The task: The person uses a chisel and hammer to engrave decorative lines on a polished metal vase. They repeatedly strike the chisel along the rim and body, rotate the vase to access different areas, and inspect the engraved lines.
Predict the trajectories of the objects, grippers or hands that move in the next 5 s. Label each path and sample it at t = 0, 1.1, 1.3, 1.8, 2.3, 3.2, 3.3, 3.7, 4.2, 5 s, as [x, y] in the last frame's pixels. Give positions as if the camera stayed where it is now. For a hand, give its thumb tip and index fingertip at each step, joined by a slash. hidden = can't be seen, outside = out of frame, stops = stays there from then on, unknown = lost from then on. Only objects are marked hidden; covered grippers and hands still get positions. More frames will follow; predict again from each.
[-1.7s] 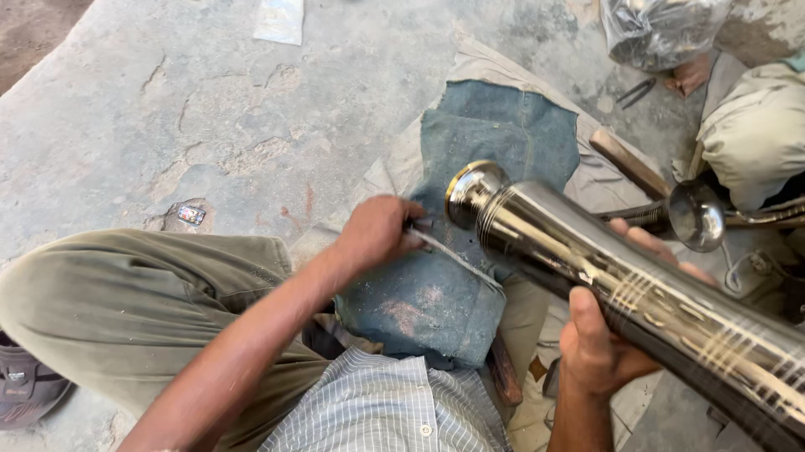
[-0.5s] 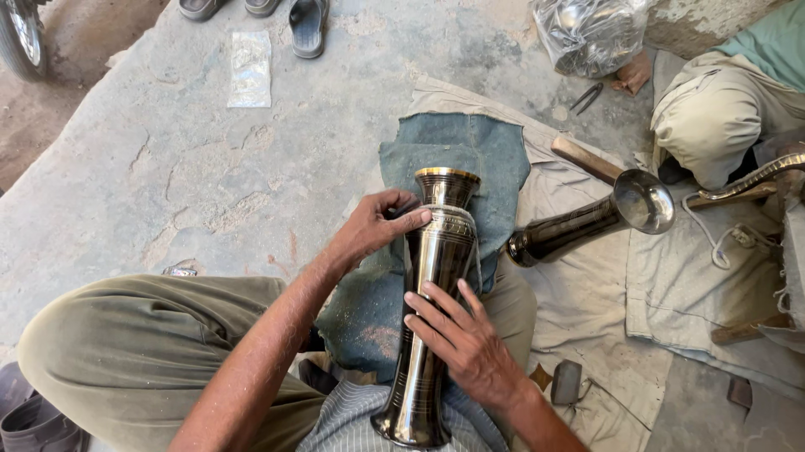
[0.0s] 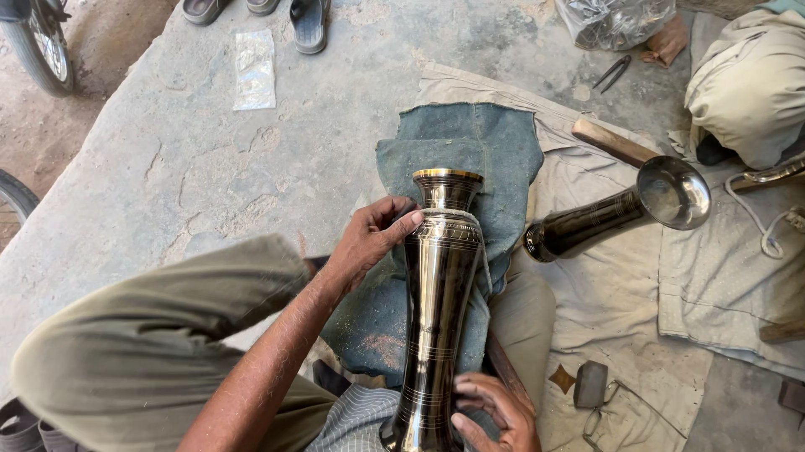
polished dark metal vase: [610, 216] [600, 200] [617, 218] [679, 323] [697, 316] [678, 315] stops
small metal chisel: hidden [378, 225] [354, 242] [338, 237] [342, 252] [447, 149] [440, 150] [437, 166] [368, 312] [336, 232]
wooden mallet stick: [506, 370] [506, 370] [506, 370] [506, 370] [506, 370] [492, 384] [495, 383] [517, 382] [508, 369] [489, 390]
left hand: [425, 210]/[427, 208] [383, 242]/[380, 224] [360, 258]/[358, 245] [345, 251]/[343, 234] [338, 257]/[342, 242] [457, 177]/[455, 153] [453, 177]/[450, 152] [444, 196]/[440, 178] [380, 321]/[378, 311] [427, 366]/[463, 356]
right hand: [455, 411]/[461, 378] [579, 218]/[655, 211] [601, 203]/[637, 206] [726, 327]/[713, 317] [669, 278]/[729, 296] [466, 317]/[467, 306] [474, 311]/[464, 307] [520, 395]/[536, 372] [491, 395]/[526, 363] [475, 402]/[498, 365]

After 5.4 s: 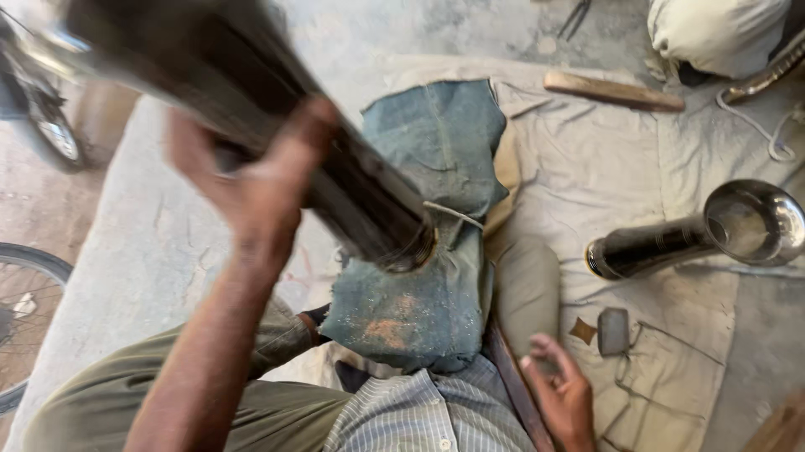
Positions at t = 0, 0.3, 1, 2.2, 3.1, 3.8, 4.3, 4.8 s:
polished dark metal vase: [270, 113] [533, 112] [600, 133] [654, 185] [535, 197] stops
polished dark metal vase: [686, 239] [686, 239] [722, 265] [719, 404] [536, 182] [473, 196] [465, 190] [469, 197]
small metal chisel: [229, 156] [476, 115] hidden hidden hidden hidden hidden hidden
wooden mallet stick: [518, 392] [518, 392] [518, 392] [518, 392] [518, 392] hidden hidden [518, 260]
white cord loop: [453, 212] [453, 212] [453, 212] [453, 212] [368, 281] [425, 292] stops
left hand: [325, 116]/[264, 78] [580, 108]/[525, 79] [600, 165]/[583, 99] [616, 223]/[625, 171] [447, 340]/[443, 326] [371, 317]/[370, 297] [387, 285]/[388, 278] [409, 264]/[406, 252]
right hand: [523, 355]/[532, 330] [631, 268]/[695, 248] [675, 236]/[760, 226] [671, 391]/[698, 368] [516, 173]/[559, 121] [504, 248]/[517, 231] [470, 284]/[480, 259] [530, 318]/[552, 281]

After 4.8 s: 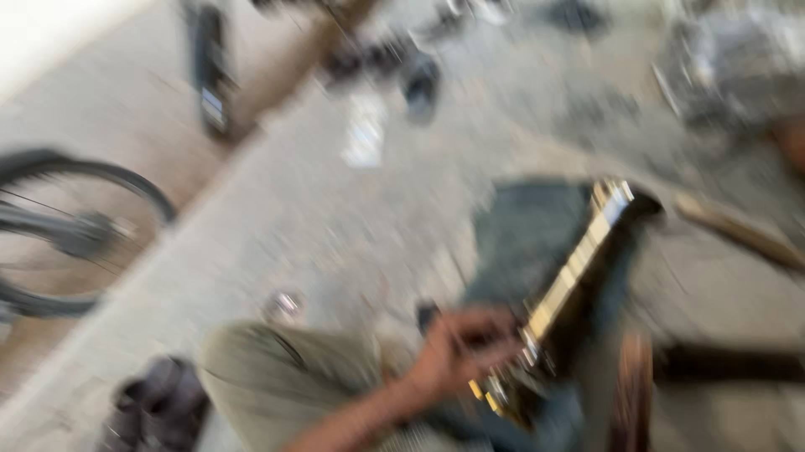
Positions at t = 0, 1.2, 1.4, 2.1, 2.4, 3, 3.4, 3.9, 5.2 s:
polished dark metal vase: [572, 295] [575, 291] [578, 288] [574, 286] [578, 282] [587, 284] [597, 285] [604, 279] [612, 283]
small metal chisel: hidden [572, 353] [558, 354] [553, 344] [531, 343] [534, 340] [535, 338] [537, 335] [521, 332]
wooden mallet stick: [633, 392] [675, 377] [661, 379] [657, 347] [629, 355] [593, 328] [575, 314] [572, 302] [563, 308]
left hand: [521, 349]/[518, 334] [556, 374]/[573, 339] [555, 372]/[570, 337] [540, 371]/[554, 343] [539, 370]/[551, 342] [536, 368]/[544, 339] [535, 365]/[540, 334] [535, 364]/[538, 330] [529, 353]/[520, 318]
right hand: outside/[645, 425] outside/[748, 424] outside/[754, 425] outside/[720, 384] [716, 450]/[710, 377] [693, 416]/[692, 345] [677, 405]/[676, 334] [690, 400]/[682, 349] [726, 407]/[693, 345]

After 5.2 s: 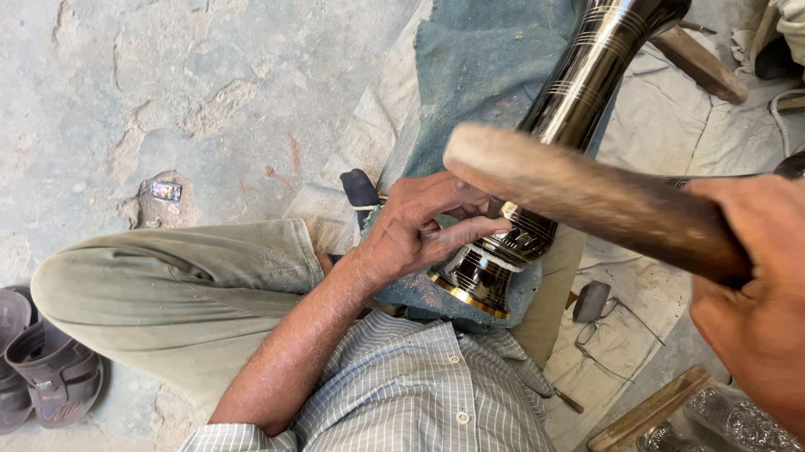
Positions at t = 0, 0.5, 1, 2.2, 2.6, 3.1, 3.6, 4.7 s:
polished dark metal vase: [562, 119] [565, 114] [565, 110] [559, 131] [558, 124] [552, 154] [552, 153] [574, 128]
small metal chisel: [493, 207] [495, 198] [491, 192] [479, 186] [476, 186] [471, 182] [461, 181] [605, 197]
wooden mallet stick: [601, 201] [635, 184] [628, 174] [637, 146] [628, 157] [632, 84] [593, 97] [630, 238]
left hand: [501, 229]/[494, 191] [500, 225]/[500, 177] [498, 220]/[498, 176] [492, 217]/[485, 168] [489, 216]/[478, 162] [487, 212]/[476, 178] [477, 207]/[468, 179] [591, 244]/[607, 205]
right hand: [707, 263]/[693, 204] [708, 243]/[690, 193] [706, 225]/[693, 181] [769, 206]/[744, 193] [766, 197]/[737, 190] [736, 183]/[723, 175] [694, 186]/[690, 153] [554, 291]/[578, 263]

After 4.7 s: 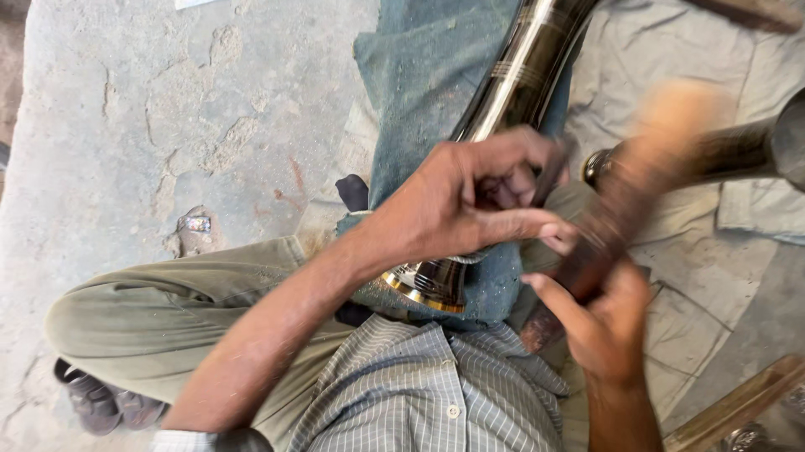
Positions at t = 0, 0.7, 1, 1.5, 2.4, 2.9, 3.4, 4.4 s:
polished dark metal vase: [503, 107] [500, 135] [494, 136] [494, 137] [512, 104] [500, 113] [490, 108] [479, 110]
small metal chisel: [551, 173] [561, 257] [563, 262] [555, 264] [547, 244] [542, 248] [539, 236] [533, 223]
wooden mallet stick: [616, 213] [689, 332] [651, 300] [631, 296] [744, 282] [644, 265] [792, 268] outside
left hand: [543, 226]/[556, 182] [519, 230]/[568, 229] [514, 241]/[565, 236] [517, 240]/[557, 234] [511, 245]/[546, 228] [511, 258]/[553, 231] [508, 253]/[547, 219] [501, 248]/[547, 204]
right hand: [541, 280]/[561, 247] [604, 327]/[629, 327] [618, 330]/[642, 327] [635, 321]/[660, 320] [639, 297]/[665, 278] [649, 291]/[670, 274] [671, 288]/[686, 266] [706, 266]/[712, 242]

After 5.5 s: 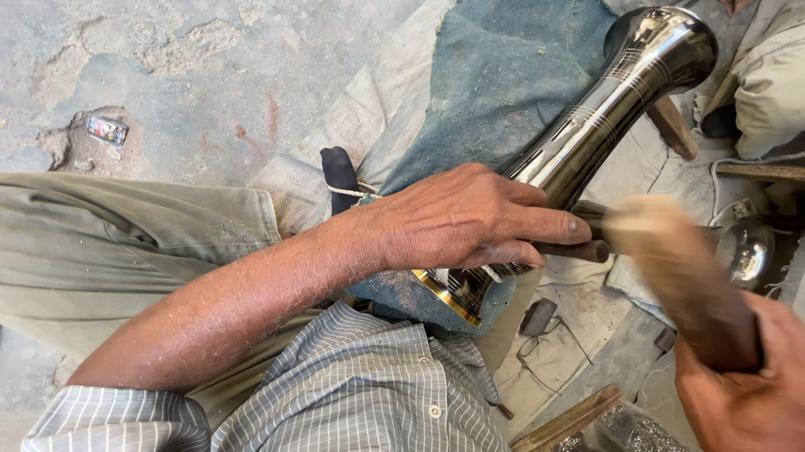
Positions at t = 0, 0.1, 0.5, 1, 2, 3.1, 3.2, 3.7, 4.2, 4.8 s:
polished dark metal vase: [569, 153] [570, 152] [571, 149] [564, 154] [563, 154] [545, 157] [545, 157] [545, 157] [506, 150] [511, 152]
small metal chisel: [575, 250] [575, 250] [570, 242] [545, 233] hidden [450, 144] [474, 114] [582, 177] [559, 300] [560, 299]
wooden mallet stick: [689, 282] [762, 287] [774, 280] [668, 267] [602, 248] [615, 208] [587, 235] [531, 234] [592, 358] [539, 341]
left hand: [545, 275]/[588, 234] [541, 273]/[586, 234] [539, 267]/[583, 224] [530, 257]/[565, 218] [491, 241]/[504, 209] [466, 166]/[465, 135] [484, 135]/[483, 99] [581, 209]/[588, 175] [531, 269]/[565, 282] [528, 268]/[564, 277]
right hand: [676, 331]/[693, 318] [683, 334]/[701, 315] [720, 338]/[735, 303] [692, 313]/[717, 276] [672, 318]/[702, 262] [595, 287]/[611, 255] [544, 289]/[558, 256] [489, 279]/[496, 255] [509, 365]/[541, 346] [528, 368]/[552, 360]

